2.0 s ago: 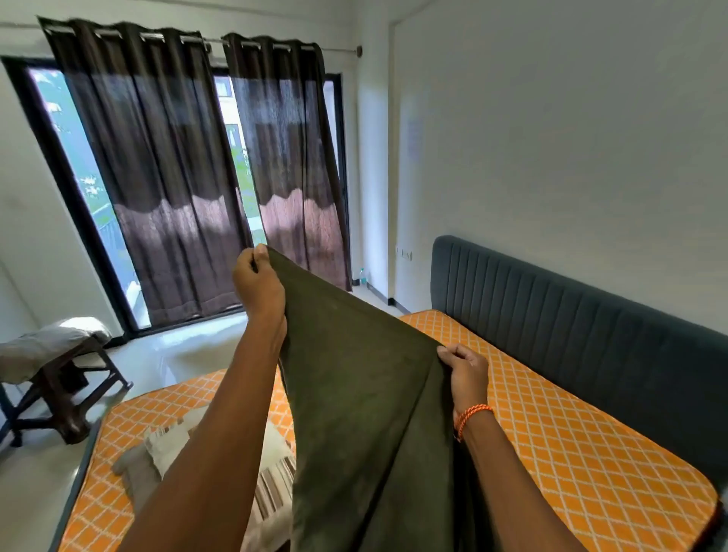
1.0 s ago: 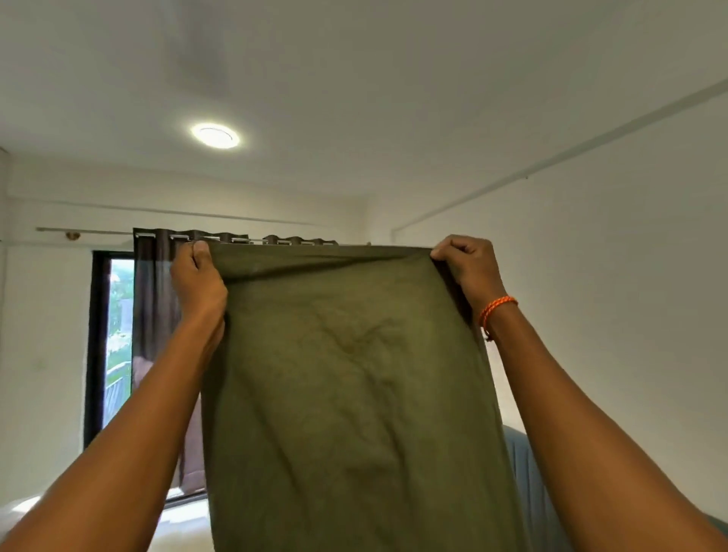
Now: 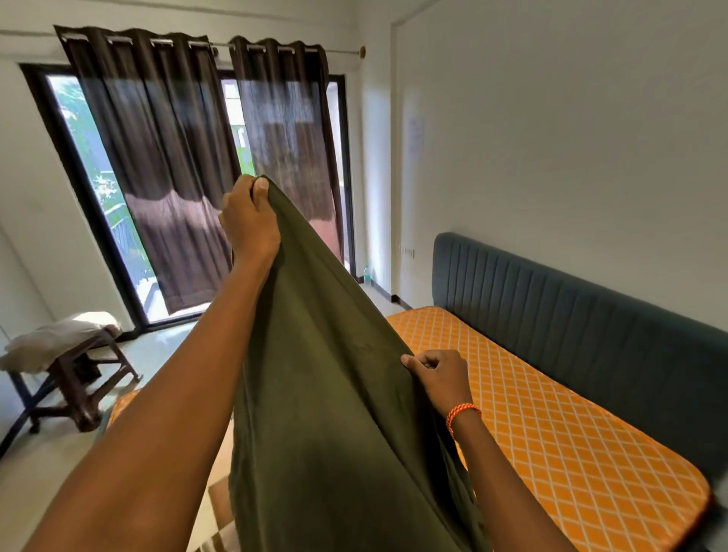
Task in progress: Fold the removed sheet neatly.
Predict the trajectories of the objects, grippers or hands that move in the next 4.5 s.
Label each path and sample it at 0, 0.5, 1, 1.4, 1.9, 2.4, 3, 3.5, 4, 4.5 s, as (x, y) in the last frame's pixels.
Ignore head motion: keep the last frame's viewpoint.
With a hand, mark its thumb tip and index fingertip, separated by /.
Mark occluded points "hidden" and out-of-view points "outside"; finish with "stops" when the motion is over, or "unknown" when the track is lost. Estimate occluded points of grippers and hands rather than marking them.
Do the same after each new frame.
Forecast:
olive green bed sheet: (336, 415) (339, 430) (327, 443) (330, 442) (330, 442) (335, 438) (347, 437) (366, 488) (354, 546) (359, 550)
left hand: (252, 174)/(261, 197) (224, 194)/(236, 205) (201, 211)/(209, 217) (201, 216)/(211, 221) (203, 219)/(213, 222) (217, 222)/(229, 227) (205, 246)/(214, 251) (216, 333)/(214, 343) (330, 422)/(340, 410) (344, 440)/(345, 454)
right hand: (402, 358)/(409, 376) (418, 376)/(418, 395) (398, 395)/(416, 409) (403, 390)/(407, 404) (400, 406)/(407, 413) (416, 392)/(431, 403) (429, 373)/(433, 387) (414, 368)/(419, 383) (343, 424)/(344, 432) (349, 442)/(351, 444)

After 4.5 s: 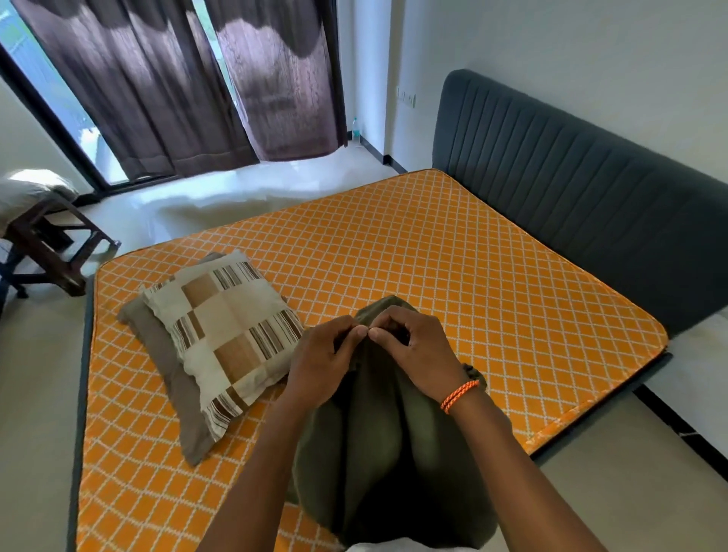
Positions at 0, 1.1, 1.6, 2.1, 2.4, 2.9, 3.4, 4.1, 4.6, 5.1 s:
olive green bed sheet: (387, 432) (393, 423) (392, 422) (389, 418) (386, 421) (385, 421) (392, 420) (386, 414) (378, 412) (373, 417)
left hand: (363, 326)/(364, 340) (343, 292)/(346, 307) (337, 293)/(342, 306) (323, 291)/(327, 302) (320, 289)/(320, 304) (312, 290)/(312, 306) (306, 288)/(306, 299) (291, 285)/(294, 295) (280, 284)/(283, 293) (267, 282)/(270, 291)
right hand: (371, 330)/(373, 332) (365, 313)/(369, 305) (358, 317)/(364, 305) (368, 317)/(364, 317) (377, 307)/(377, 307) (376, 310)/(381, 316) (368, 333)/(382, 349) (413, 326)/(416, 341) (408, 337)/(406, 349) (389, 362)/(406, 366)

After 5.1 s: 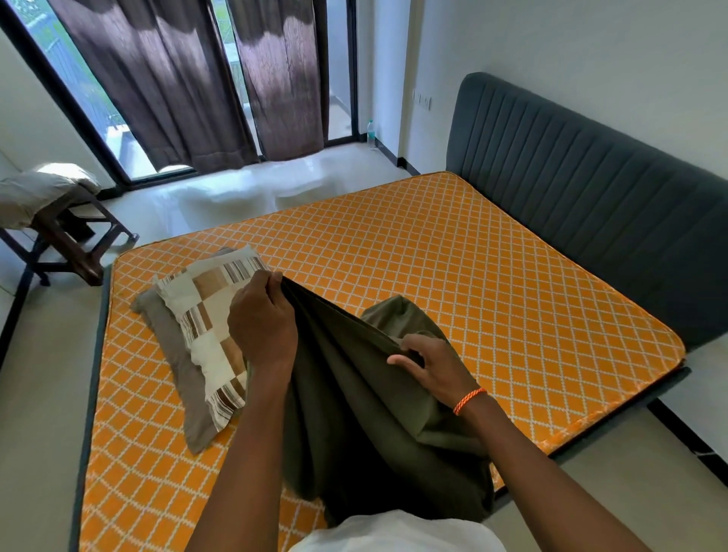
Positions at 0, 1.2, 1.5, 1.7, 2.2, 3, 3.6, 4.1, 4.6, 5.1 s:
olive green bed sheet: (370, 410) (380, 353) (376, 342) (381, 346) (381, 358) (401, 406) (404, 428) (396, 431) (401, 430) (400, 425)
left hand: (270, 271)/(273, 280) (255, 173)/(268, 194) (218, 174)/(230, 189) (215, 183)/(227, 198) (223, 233)/(230, 244) (388, 274)/(398, 288) (391, 303)/(393, 292) (405, 309)/(403, 304) (389, 294)/(392, 299) (349, 278)/(350, 283)
right hand: (389, 356)/(406, 362) (468, 286)/(464, 297) (467, 266)/(474, 271) (487, 252)/(488, 253) (478, 250)/(485, 243) (389, 284)/(387, 283) (404, 299)/(399, 299) (411, 300)/(405, 303) (404, 310)/(420, 320) (419, 324)/(433, 338)

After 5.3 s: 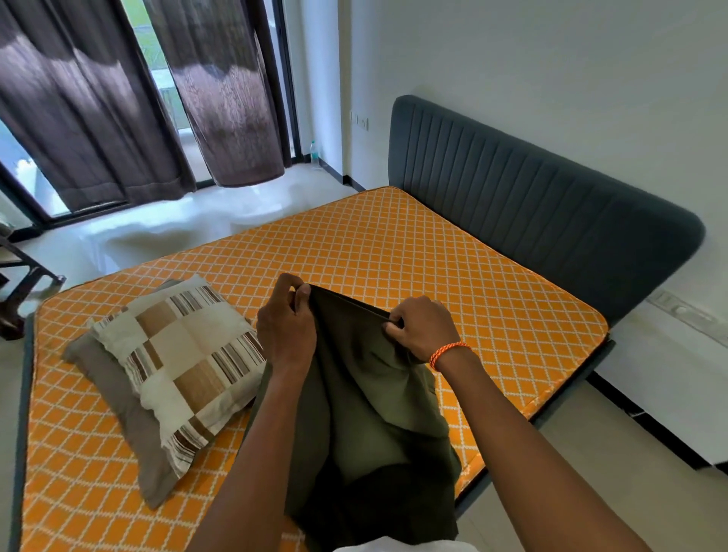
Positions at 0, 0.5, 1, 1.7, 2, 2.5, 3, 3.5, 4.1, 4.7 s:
olive green bed sheet: (364, 423) (360, 410) (369, 405) (361, 391) (356, 393) (356, 391) (363, 383) (370, 385) (357, 405) (340, 417)
left hand: (300, 285)/(302, 290) (274, 260)/(277, 264) (292, 262)/(294, 266) (277, 262)/(279, 266) (264, 265)/(268, 267) (264, 264)/(268, 268) (273, 260)/(275, 261) (283, 270)/(286, 276) (282, 347)/(275, 348) (274, 374)/(273, 375)
right hand: (387, 321)/(398, 336) (421, 318)/(418, 323) (433, 267)/(419, 277) (449, 280)/(460, 286) (443, 282)/(458, 288) (456, 283)/(458, 282) (460, 260)/(473, 251) (462, 255)/(465, 260) (428, 277)/(435, 289) (410, 306)/(414, 317)

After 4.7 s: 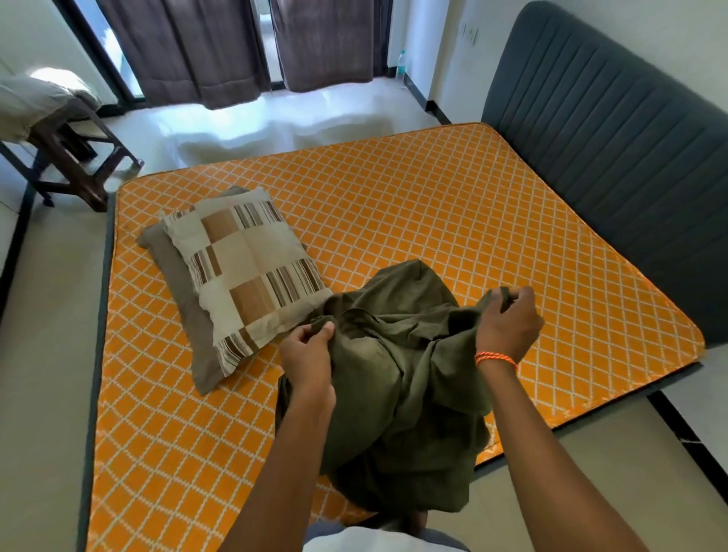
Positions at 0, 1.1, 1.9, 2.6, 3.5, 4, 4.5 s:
olive green bed sheet: (392, 387) (378, 367) (385, 365) (381, 358) (384, 361) (399, 348) (414, 292)
left hand: (331, 322)/(330, 323) (360, 378)/(376, 382) (350, 372)/(359, 374) (363, 394)/(371, 398) (343, 384)/(351, 384) (266, 316)/(276, 323) (264, 198)/(268, 200)
right hand: (500, 287)/(502, 301) (366, 385)/(365, 384) (376, 327)/(371, 330) (376, 334)/(376, 334) (401, 294)/(399, 296) (509, 240)/(505, 239) (605, 179)/(601, 188)

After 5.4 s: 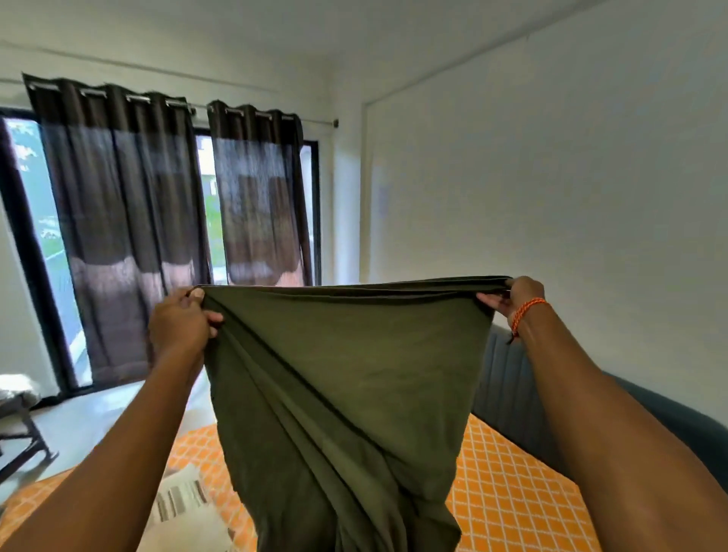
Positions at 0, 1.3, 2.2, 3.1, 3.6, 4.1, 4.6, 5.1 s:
olive green bed sheet: (347, 404) (536, 286) (542, 308) (608, 167) (628, 162) (711, 110) outside hidden
left hand: (196, 293)/(206, 297) (320, 27)/(340, 41) (360, 145)/(359, 167) outside outside outside unknown
right hand: (501, 286)/(496, 282) outside outside/(712, 135) outside outside outside unknown

